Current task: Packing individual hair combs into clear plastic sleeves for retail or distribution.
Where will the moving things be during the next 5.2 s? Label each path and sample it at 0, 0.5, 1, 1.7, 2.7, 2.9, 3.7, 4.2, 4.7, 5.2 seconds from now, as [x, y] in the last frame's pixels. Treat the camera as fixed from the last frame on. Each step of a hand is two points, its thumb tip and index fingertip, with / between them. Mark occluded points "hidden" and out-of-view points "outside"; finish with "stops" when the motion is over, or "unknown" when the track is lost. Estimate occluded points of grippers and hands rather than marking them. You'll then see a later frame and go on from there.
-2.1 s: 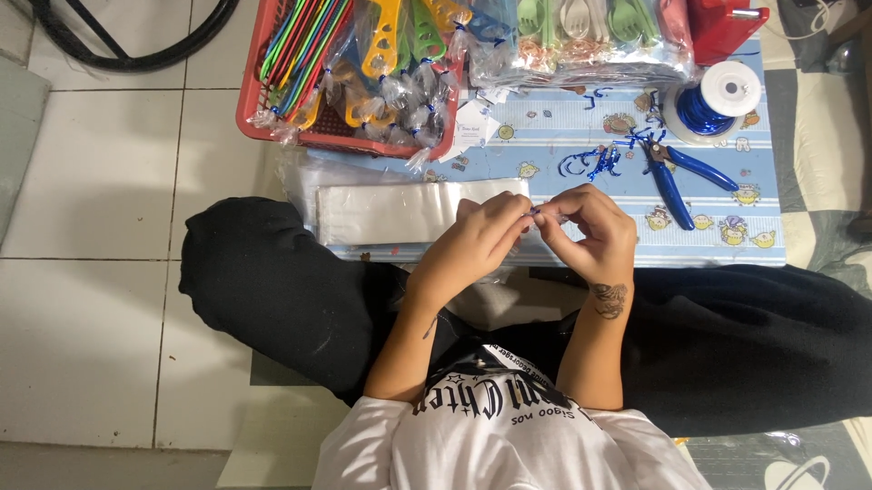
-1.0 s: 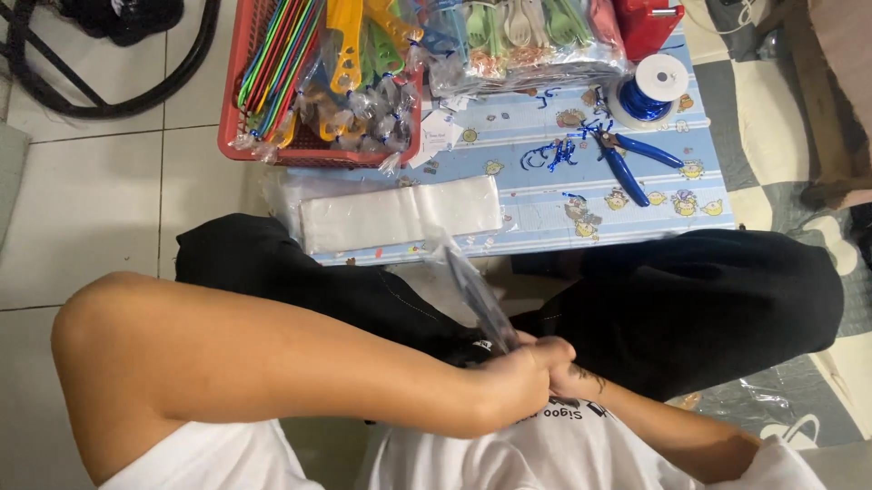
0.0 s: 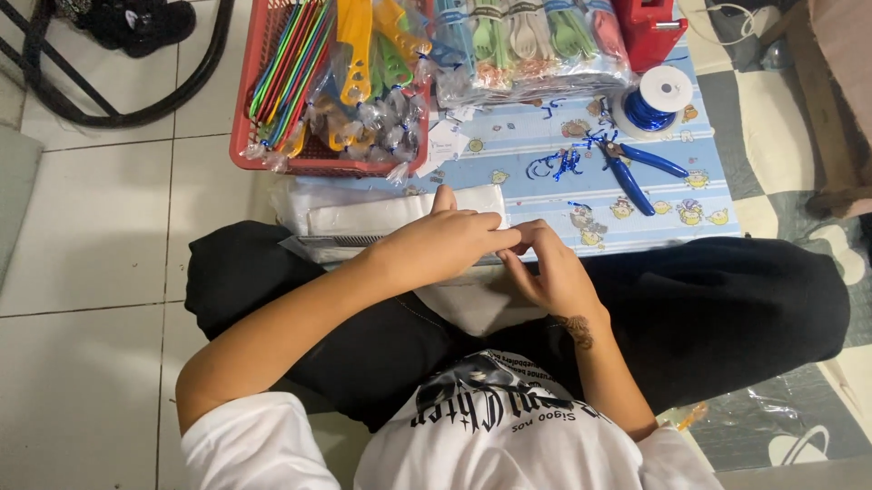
black comb in clear sleeve: [347, 245] [338, 260] [355, 263] [392, 303] [436, 267] [443, 260] [444, 271] [444, 267] [440, 284] [445, 294]
blue metallic twist tie: hidden hidden hidden hidden [553, 226] [547, 207] [553, 207] [555, 213] [551, 239] [558, 239]
left hand: [477, 240]/[500, 241] [495, 245]/[510, 233] [488, 266]/[509, 270] [515, 383]/[527, 402] [543, 234]/[563, 218] [530, 213]/[552, 192] [533, 205]/[553, 216] [533, 210]/[558, 213] [530, 227]/[554, 235] [536, 230]/[551, 245]
right hand: [499, 252]/[514, 244] [503, 250]/[516, 253] [512, 273]/[533, 280] [533, 385]/[533, 378] [563, 235]/[561, 242] [559, 214]/[554, 206] [575, 213]/[558, 193] [577, 217]/[563, 202] [573, 242]/[565, 228] [566, 234]/[578, 222]

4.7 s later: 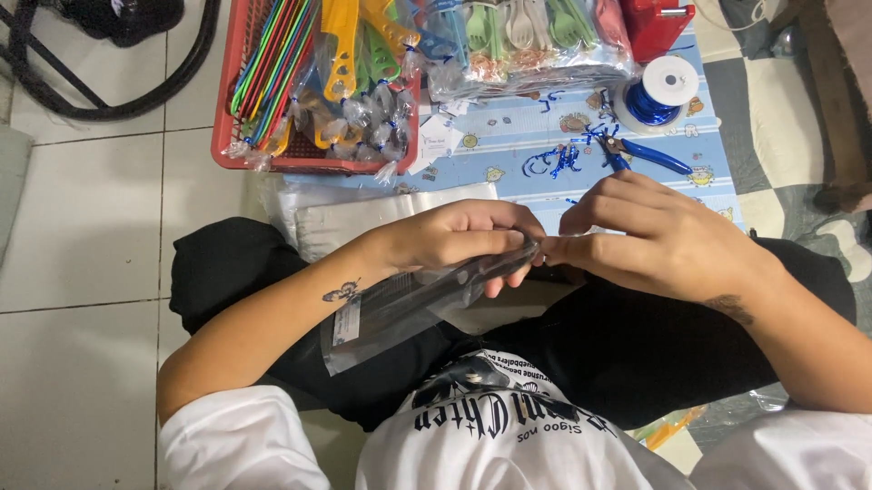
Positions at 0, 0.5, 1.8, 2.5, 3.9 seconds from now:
black comb in clear sleeve: [425, 299] [430, 309] [452, 298] [423, 297] [402, 320]
left hand: [519, 240]/[545, 247] [527, 242]/[542, 258] [524, 255]/[527, 259] [509, 259]/[543, 231] [523, 272]/[528, 294]
right hand: [564, 257]/[556, 244] [557, 250]/[569, 238] [552, 268]/[541, 247] [546, 258]/[545, 240] [549, 282]/[531, 271]

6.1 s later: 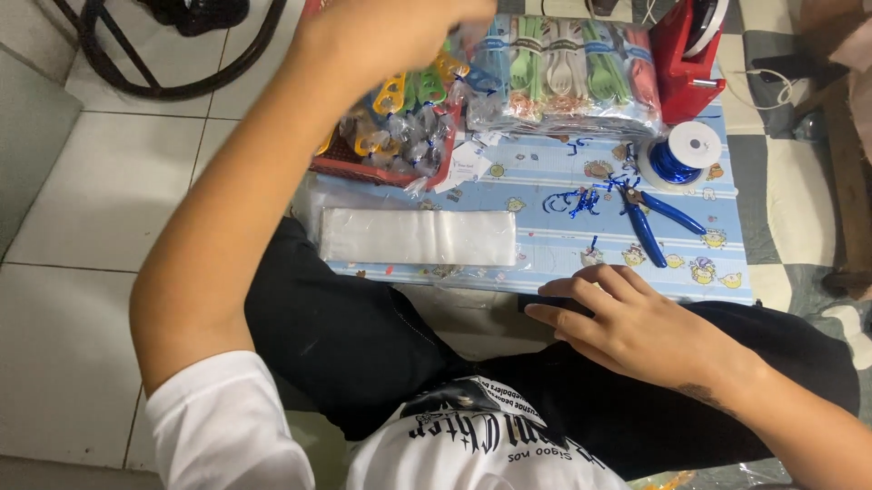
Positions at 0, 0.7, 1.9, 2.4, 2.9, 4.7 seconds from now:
left hand: [415, 49]/[452, 62] [386, 74]/[427, 45] [290, 106]/[307, 73] [289, 100]/[306, 78] [284, 98]/[311, 81] unknown
right hand: [560, 336]/[534, 303] [558, 336]/[534, 303] [556, 314]/[536, 295] [359, 236]/[337, 234] [286, 213]/[293, 201] [603, 260]/[596, 246]

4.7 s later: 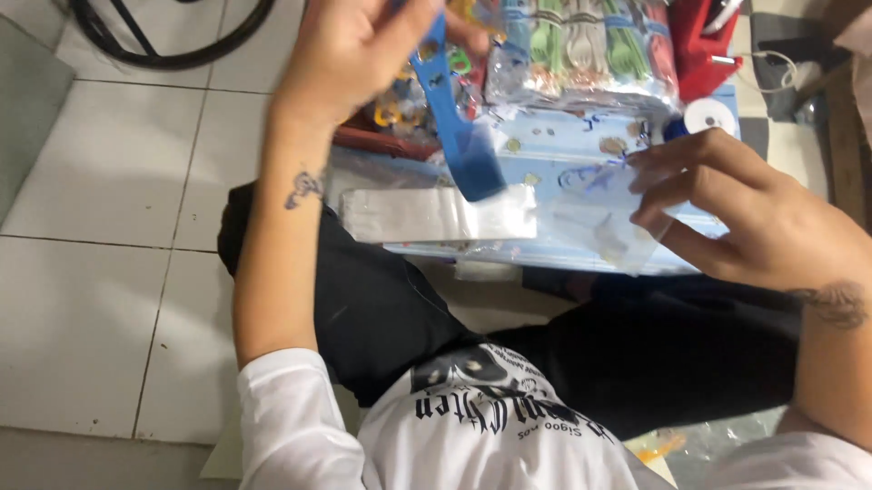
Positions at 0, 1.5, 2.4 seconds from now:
blue comb: hidden [518, 158] [545, 212]
empty clear plastic sleeve: [606, 218] [591, 158] [553, 288]
right hand: [651, 218]/[646, 203] [650, 224]/[642, 135] [560, 221]/[541, 213]

